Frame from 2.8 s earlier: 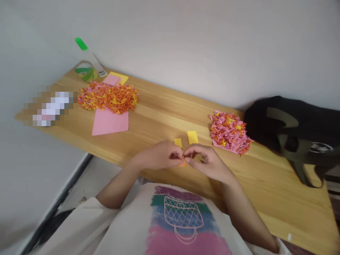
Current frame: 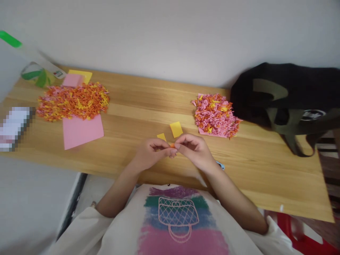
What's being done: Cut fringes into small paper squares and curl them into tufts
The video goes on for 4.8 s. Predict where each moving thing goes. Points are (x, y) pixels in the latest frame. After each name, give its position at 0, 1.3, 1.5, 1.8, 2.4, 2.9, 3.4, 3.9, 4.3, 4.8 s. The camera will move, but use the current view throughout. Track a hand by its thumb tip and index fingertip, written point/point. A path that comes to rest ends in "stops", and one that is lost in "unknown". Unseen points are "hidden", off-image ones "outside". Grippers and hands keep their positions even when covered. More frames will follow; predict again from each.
small folded orange paper piece: (172, 145) (173, 147) (173, 148) (173, 147) (173, 148) (173, 148) (172, 148) (171, 149) (171, 152) (174, 147)
left hand: (180, 152)/(173, 156) (175, 154)/(174, 153) (175, 156)/(174, 153) (175, 155)/(174, 155) (174, 155)/(173, 155) (175, 156)/(173, 155) (176, 155)/(173, 157) (179, 153)/(169, 162) (178, 149)/(169, 159) (178, 157)/(176, 155)

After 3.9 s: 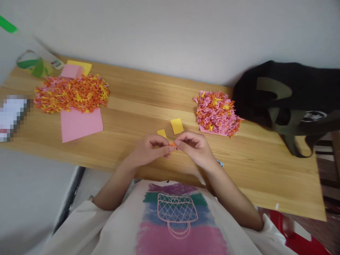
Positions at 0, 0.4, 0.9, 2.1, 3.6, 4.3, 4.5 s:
left hand: (179, 150)/(169, 158) (179, 145)/(169, 155) (178, 153)/(177, 151) (181, 153)/(177, 154) (180, 154)/(178, 154) (182, 153)/(177, 152) (182, 154)/(178, 151)
right hand: (173, 143)/(175, 146) (172, 143)/(174, 146) (175, 139)/(176, 143) (175, 139)/(177, 145) (175, 140)/(176, 146) (176, 138)/(177, 144) (178, 135)/(179, 143)

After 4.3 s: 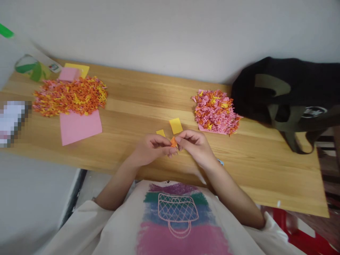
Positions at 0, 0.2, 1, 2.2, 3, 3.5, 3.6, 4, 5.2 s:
small folded orange paper piece: (174, 142) (176, 140) (160, 162) (149, 182) (161, 179) (162, 181) (163, 181) (162, 183) (164, 179)
left hand: (181, 153)/(176, 151) (181, 154)/(177, 151) (165, 182)/(162, 178) (151, 206)/(151, 194) (165, 199)/(164, 192) (167, 198)/(165, 191) (165, 199)/(165, 193) (168, 199)/(161, 192) (170, 192)/(161, 190)
right hand: (174, 138)/(176, 144) (176, 135)/(177, 143) (163, 157)/(161, 167) (153, 181)/(150, 189) (161, 180)/(162, 187) (162, 181)/(164, 187) (162, 181)/(165, 188) (162, 183)/(163, 191) (166, 182)/(164, 188)

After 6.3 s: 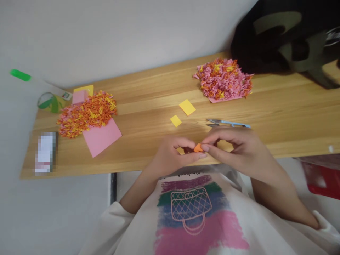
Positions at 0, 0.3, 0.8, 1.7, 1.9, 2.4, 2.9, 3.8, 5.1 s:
small folded orange paper piece: (199, 148) (197, 148) (202, 144) (206, 148) (206, 148) (205, 151) (205, 143) (202, 118) (203, 120)
left hand: (210, 156)/(199, 159) (211, 155)/(196, 160) (204, 154)/(200, 142) (207, 156)/(208, 158) (206, 157)/(209, 158) (205, 157)/(208, 152) (206, 153)/(205, 137) (197, 122)/(199, 122) (204, 121)/(206, 121)
right hand: (202, 147)/(204, 151) (200, 147)/(201, 152) (202, 144)/(206, 148) (205, 148)/(209, 151) (204, 147)/(210, 151) (204, 149)/(210, 151) (205, 140)/(209, 146) (201, 121)/(201, 123) (204, 124)/(205, 126)

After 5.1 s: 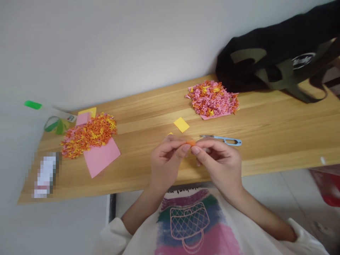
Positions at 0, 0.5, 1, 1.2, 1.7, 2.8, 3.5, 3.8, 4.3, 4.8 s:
small folded orange paper piece: (191, 144) (191, 145) (191, 148) (191, 147) (191, 152) (188, 177) hidden hidden hidden hidden
blue thread snips: (221, 140) (221, 140) (221, 140) (221, 140) (221, 140) (221, 140) (221, 140) (219, 140) (215, 141) (199, 145)
left hand: (191, 145)/(193, 145) (192, 149)/(194, 149) (193, 151)/(193, 151) (192, 151)/(193, 151) (198, 156)/(193, 156) (212, 193)/(183, 172) (114, 128)/(108, 136) (73, 115)/(48, 100) (175, 144)/(176, 133) (173, 141)/(172, 137)
right hand: (192, 147)/(193, 149) (192, 149)/(193, 152) (194, 153)/(192, 153) (194, 155)/(191, 150) (196, 163)/(190, 154) (210, 207)/(182, 173) (157, 175)/(163, 154) (200, 136)/(200, 133) (216, 144)/(212, 138) (190, 137)/(193, 140)

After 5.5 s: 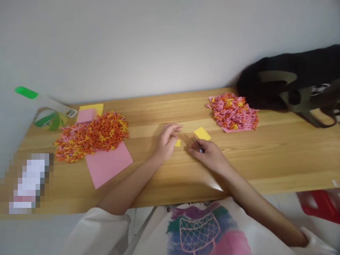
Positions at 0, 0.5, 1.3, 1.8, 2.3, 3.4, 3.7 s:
blue thread snips: (198, 145) (177, 140) (226, 145) (219, 147) (228, 147) (226, 155) (225, 155)
smaller yellow paper square: (177, 143) (177, 143) (198, 150) (201, 150) (206, 148) hidden hidden
flat orange paper square: hidden hidden hidden (190, 147) (197, 141) (210, 141) (210, 141)
left hand: (177, 134)/(181, 128) (163, 118)/(168, 125) (203, 153)/(194, 145) (192, 146)/(185, 144) (196, 139)/(189, 140) (204, 140)/(202, 140) (204, 140)/(203, 140)
right hand: (188, 148)/(189, 149) (180, 146)/(179, 146) (201, 149)/(208, 154) (207, 152)/(210, 153) (214, 143)/(202, 138) (214, 149)/(208, 161) (213, 149)/(206, 161)

